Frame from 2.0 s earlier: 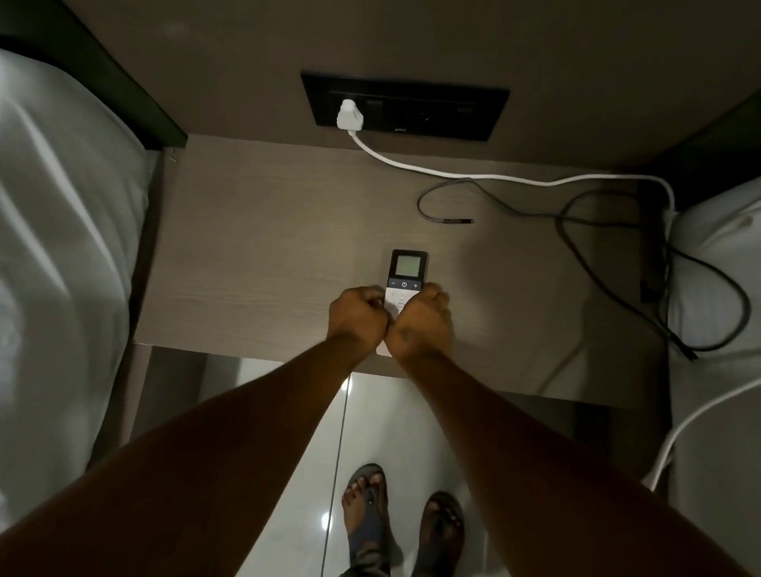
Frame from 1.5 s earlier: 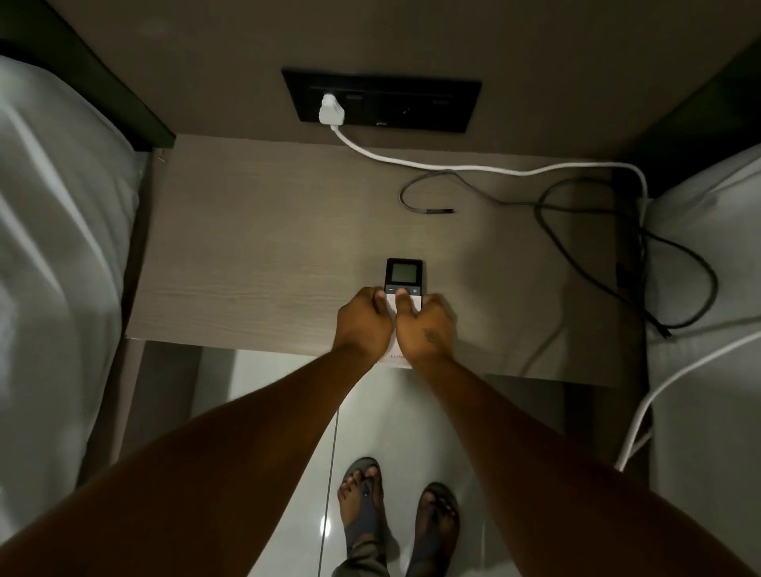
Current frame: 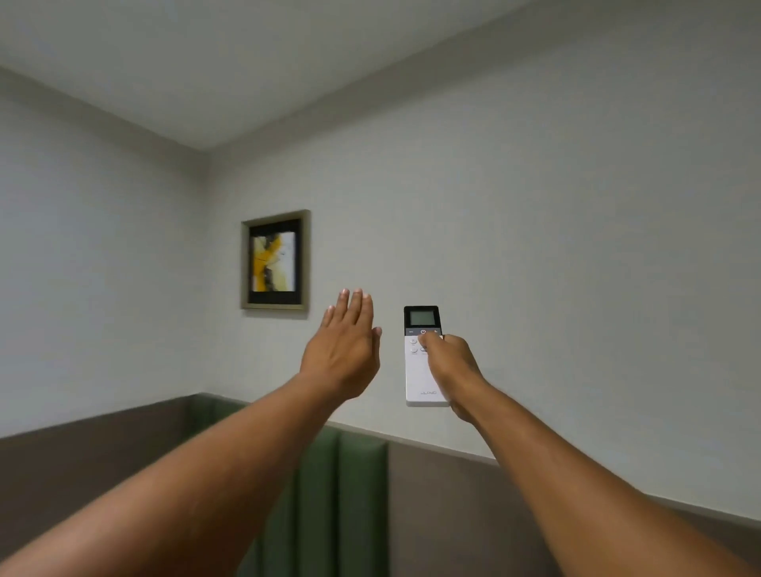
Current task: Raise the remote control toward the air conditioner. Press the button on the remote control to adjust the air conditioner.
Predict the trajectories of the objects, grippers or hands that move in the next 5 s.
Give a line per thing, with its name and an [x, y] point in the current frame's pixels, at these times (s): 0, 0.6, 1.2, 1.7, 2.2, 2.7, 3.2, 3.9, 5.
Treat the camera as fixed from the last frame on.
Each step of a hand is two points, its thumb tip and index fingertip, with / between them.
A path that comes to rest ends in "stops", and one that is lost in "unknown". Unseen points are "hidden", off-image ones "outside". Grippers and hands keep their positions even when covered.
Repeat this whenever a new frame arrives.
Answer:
white remote control with black top: [424, 355] outside hidden hidden hidden hidden hidden hidden hidden
right hand: [421, 340]/[412, 352] outside unknown

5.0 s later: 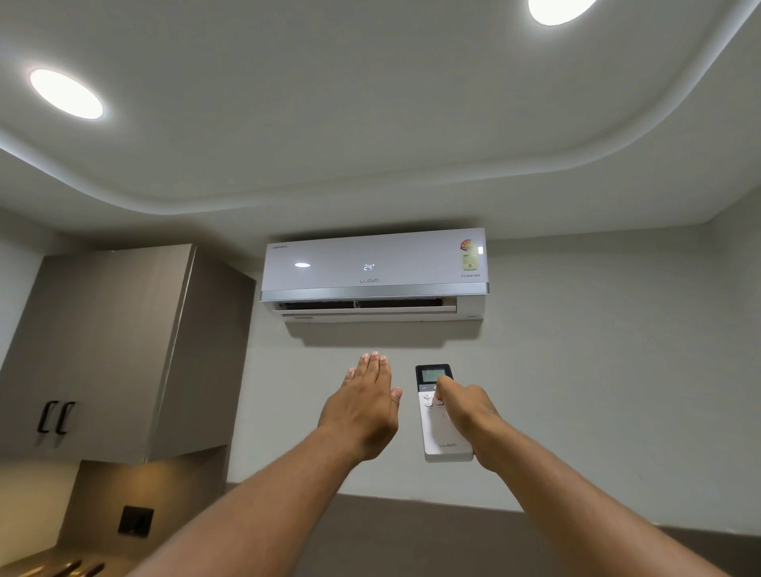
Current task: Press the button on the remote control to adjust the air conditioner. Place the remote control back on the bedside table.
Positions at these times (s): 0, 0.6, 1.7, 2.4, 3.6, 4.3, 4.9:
white remote control with black top: [441, 412] [438, 406] [429, 404] [430, 409] [422, 409] [488, 407] outside
left hand: [395, 386]/[383, 353] [389, 383]/[376, 351] [385, 380]/[372, 350] [385, 384]/[373, 353] [374, 382]/[362, 352] [444, 386]/[432, 356] outside
right hand: [441, 393]/[437, 408] [439, 388]/[435, 403] [430, 385]/[425, 400] [429, 390]/[426, 405] [422, 392]/[417, 405] [490, 392]/[484, 406] outside

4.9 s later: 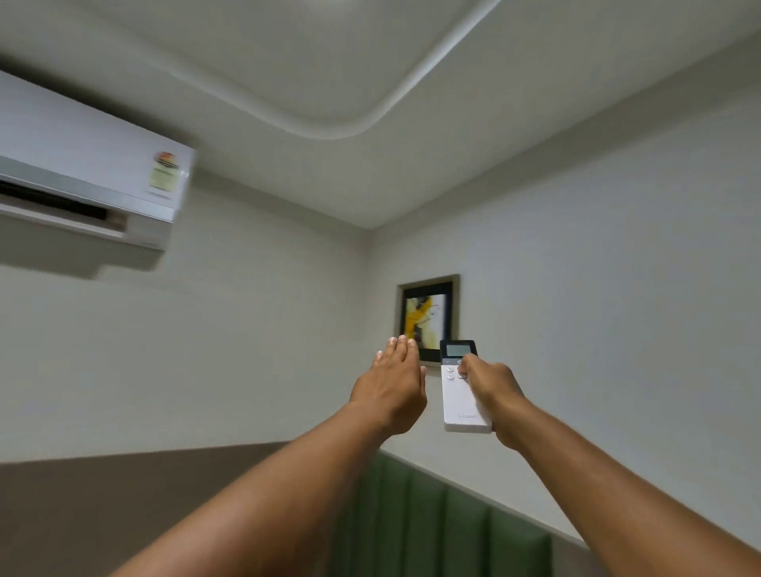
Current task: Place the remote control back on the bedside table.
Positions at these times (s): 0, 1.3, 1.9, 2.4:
white remote control with black top: [463, 385] outside outside outside
left hand: [423, 363]/[410, 334] outside outside outside
right hand: [463, 368]/[455, 385] outside outside outside

